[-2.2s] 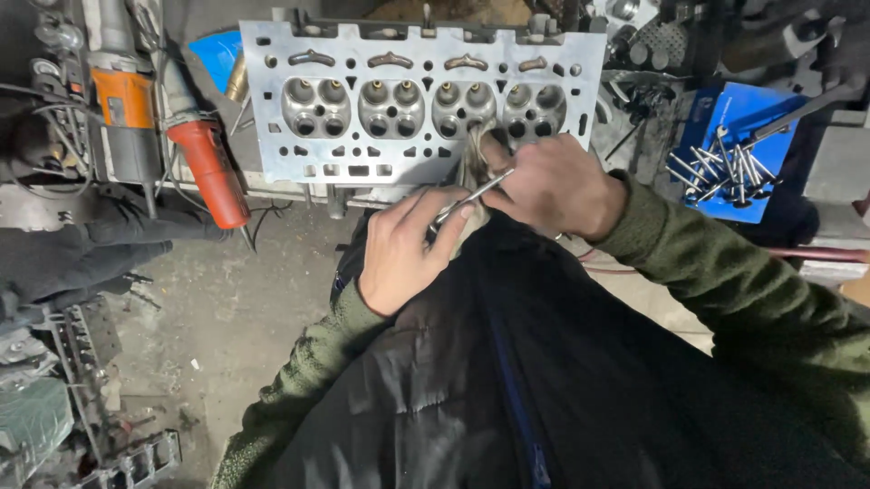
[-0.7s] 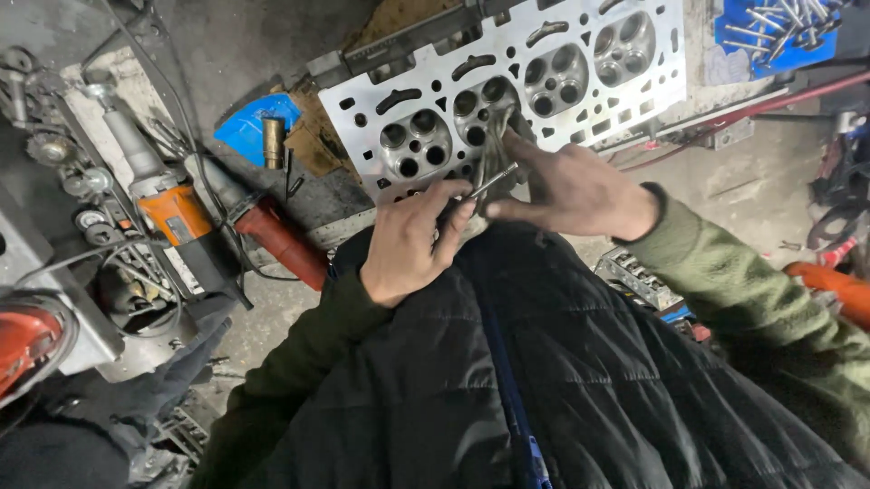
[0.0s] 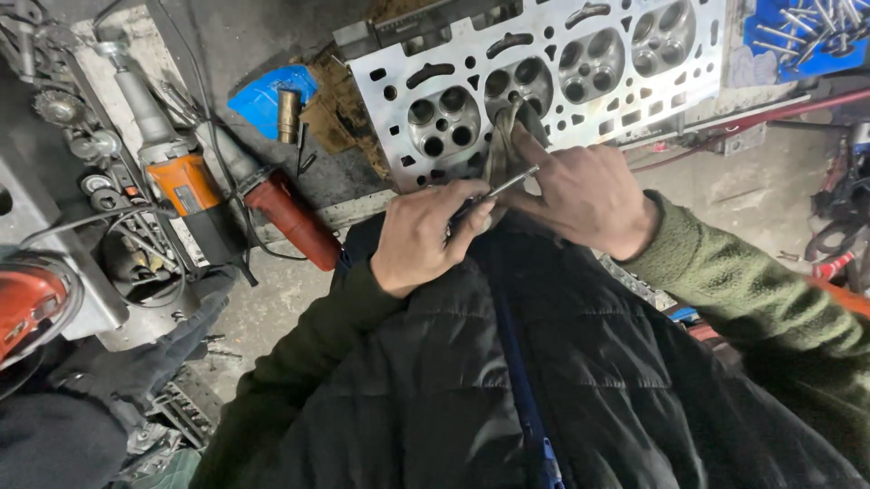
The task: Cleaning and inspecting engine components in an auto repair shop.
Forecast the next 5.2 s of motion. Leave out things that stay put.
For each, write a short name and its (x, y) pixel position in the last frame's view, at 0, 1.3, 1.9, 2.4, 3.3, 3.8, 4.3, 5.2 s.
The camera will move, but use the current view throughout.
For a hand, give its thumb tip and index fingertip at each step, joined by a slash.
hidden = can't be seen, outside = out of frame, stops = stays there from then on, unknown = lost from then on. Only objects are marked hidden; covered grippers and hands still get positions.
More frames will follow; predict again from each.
dirty grey rag: (507, 152) (459, 178) (452, 171) (458, 164) (439, 145) (452, 170) (509, 190) (518, 154)
steel engine valve: (500, 189) (439, 192) (479, 236) (474, 236) (458, 221) (456, 230) (470, 230) (470, 154)
left hand: (491, 210)/(485, 190) (437, 210)/(428, 192) (467, 257)/(457, 239) (461, 249)/(447, 236) (450, 239)/(439, 218) (446, 246)/(435, 228) (462, 246)/(451, 234) (470, 156)/(440, 142)
right hand: (502, 204)/(518, 139) (470, 231)/(486, 151) (504, 188)/(463, 148) (507, 196)/(470, 137) (461, 202)/(445, 109) (487, 191)/(479, 152) (547, 151)/(534, 129) (467, 99)/(458, 30)

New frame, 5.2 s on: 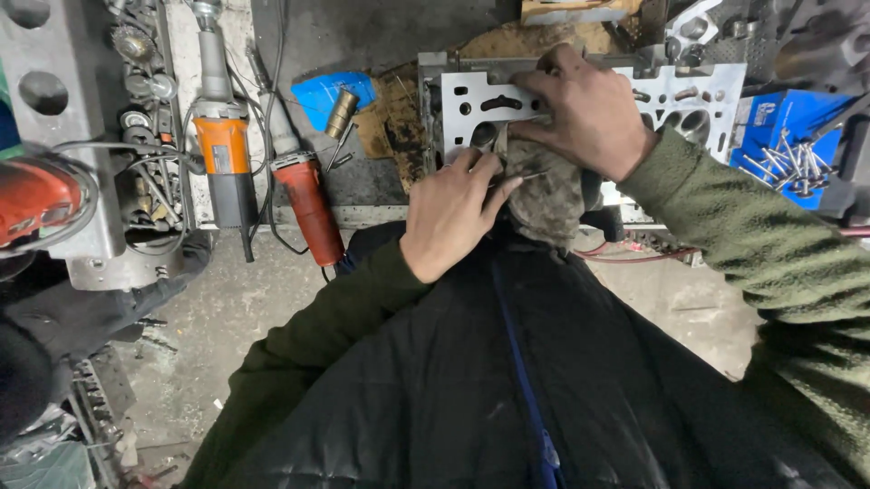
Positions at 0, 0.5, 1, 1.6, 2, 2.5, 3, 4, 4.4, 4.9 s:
dirty grey rag: (546, 194) (545, 191) (605, 199) (563, 163) (570, 148) (613, 151) (587, 135) (668, 148) (617, 155) (628, 160)
steel engine valve: (514, 178) (512, 173) (574, 217) (603, 199) (609, 194) (645, 210) (646, 196) (658, 220) (669, 213) (661, 206)
left hand: (514, 180)/(489, 163) (513, 180)/(491, 166) (569, 222)/(547, 200) (599, 205)/(577, 187) (602, 200)/(576, 186) (638, 218)/(622, 195) (636, 207)/(618, 185) (667, 228)/(634, 207) (675, 215)/(647, 199) (668, 210)/(637, 198)
right hand: (513, 137)/(522, 80) (520, 138)/(527, 70) (632, 208)/(622, 173) (556, 121)/(560, 65) (550, 137)/(559, 63) (612, 112)/(603, 57) (577, 124)/(577, 62) (674, 120)/(675, 105) (609, 115)/(634, 79) (606, 132)/(627, 68)

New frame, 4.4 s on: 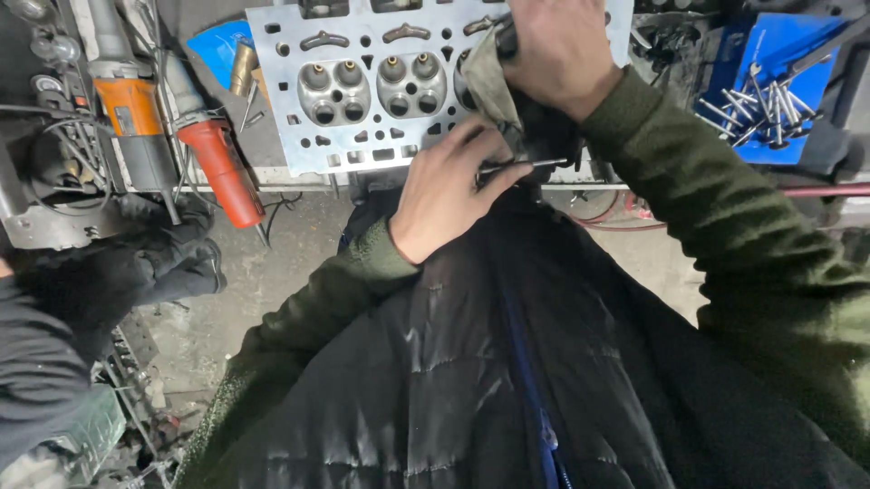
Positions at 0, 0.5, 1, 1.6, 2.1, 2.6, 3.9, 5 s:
dirty grey rag: (506, 102) (509, 107) (488, 108) (560, 116) (516, 214) (491, 227) (559, 157) (559, 157)
steel engine valve: (523, 166) (516, 157) (442, 136) (320, 123) (345, 215) (416, 287) (599, 187) (591, 102)
blue mate cup with metal straw: hidden hidden (148, 472) (148, 472) (148, 472) (148, 472) (266, 293) (467, 253)
left hand: (527, 167)/(501, 150) (519, 161)/(491, 149) (447, 145)/(419, 136) (321, 131)/(305, 142) (361, 207)/(340, 206) (432, 287)/(416, 269) (319, 278)/(296, 277) (479, 261)/(438, 179)
right hand: (493, 54)/(514, 7) (488, 73)/outside (503, 60)/outside (622, 112)/(620, 93) (519, 261)/(518, 188) (457, 273)/(428, 246) (601, 185)/(606, 176) (581, 113)/(585, 89)

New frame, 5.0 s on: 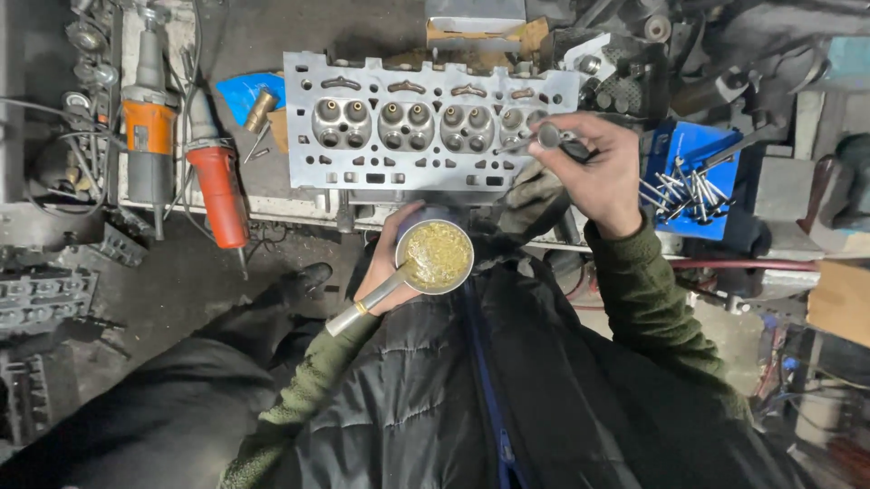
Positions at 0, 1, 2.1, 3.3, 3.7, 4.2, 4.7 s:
steel engine valve: (540, 137) (402, 124) (402, 121) (389, 127) (395, 132) stops
blue mate cup with metal straw: (435, 253) (294, 242) (208, 204) (238, 214) (286, 223) (569, 238) (727, 273)
left hand: (446, 282)/(415, 205) (298, 245)/(307, 216) (285, 236)/(214, 186) (306, 259)/(261, 178) (352, 264)/(307, 181) (537, 304)/(511, 196) (668, 309)/(642, 216)
right hand: (534, 149)/(536, 131) (400, 134)/(414, 130) (401, 133)/(417, 130) (376, 197)/(402, 126) (460, 202)/(483, 140) (658, 202)/(670, 184) (681, 205)/(693, 210)

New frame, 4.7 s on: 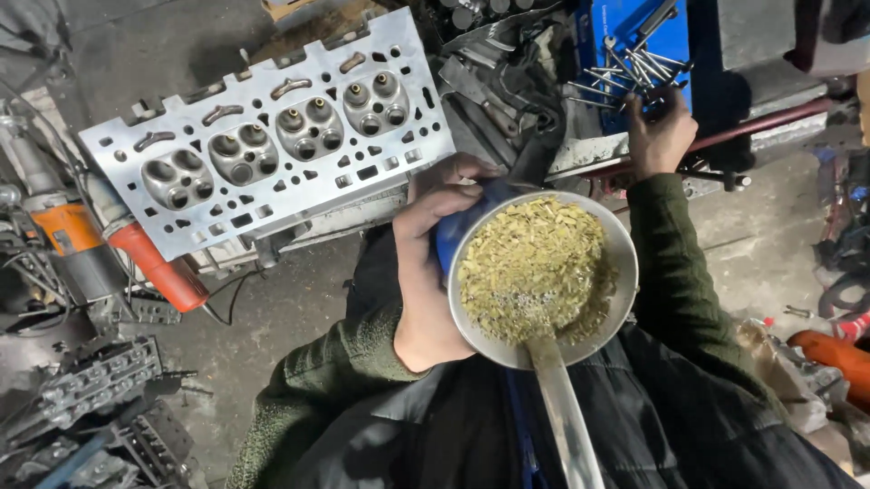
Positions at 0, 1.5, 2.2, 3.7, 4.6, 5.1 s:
blue mate cup with metal straw: (536, 274) (386, 289) (399, 264) (515, 264) (512, 252) (465, 273)
steel engine valve: (652, 99) (544, 195) (540, 189) (528, 190) (533, 198) (532, 199)
left hand: (546, 293)/(461, 209) (411, 306)/(347, 238) (450, 316)/(427, 258) (528, 307)/(530, 224) (522, 292)/(532, 203) (481, 328)/(484, 228)
right hand: (630, 98)/(647, 97) (542, 198)/(545, 178) (539, 186)/(545, 163) (525, 190)/(534, 188) (530, 195)/(528, 191) (531, 194)/(534, 190)

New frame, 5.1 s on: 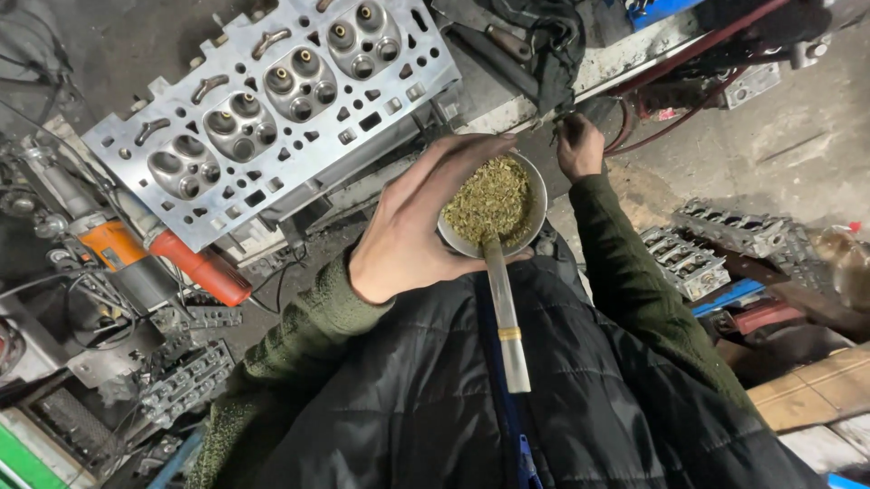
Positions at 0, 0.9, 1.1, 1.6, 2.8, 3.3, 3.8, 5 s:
blue mate cup with metal straw: (491, 202) (528, 334) (522, 340) (386, 384) (206, 222) (311, 224) (280, 262) (110, 411)
steel engine valve: (559, 130) (560, 133) (559, 131) (558, 139) (319, 113) (388, 121) (358, 140) (260, 180)
left hand: (520, 262)/(503, 144) (583, 379)/(501, 256) (571, 398)/(501, 268) (427, 453)/(356, 301) (280, 259)/(172, 154) (379, 245)/(269, 163) (346, 278)/(231, 211) (186, 443)/(48, 366)
right hand: (557, 125)/(560, 119) (547, 115)/(559, 110) (551, 118)/(564, 112) (559, 121)/(569, 117) (326, 133)/(304, 112) (392, 125)/(375, 117) (358, 143)/(350, 139) (254, 183)/(259, 180)

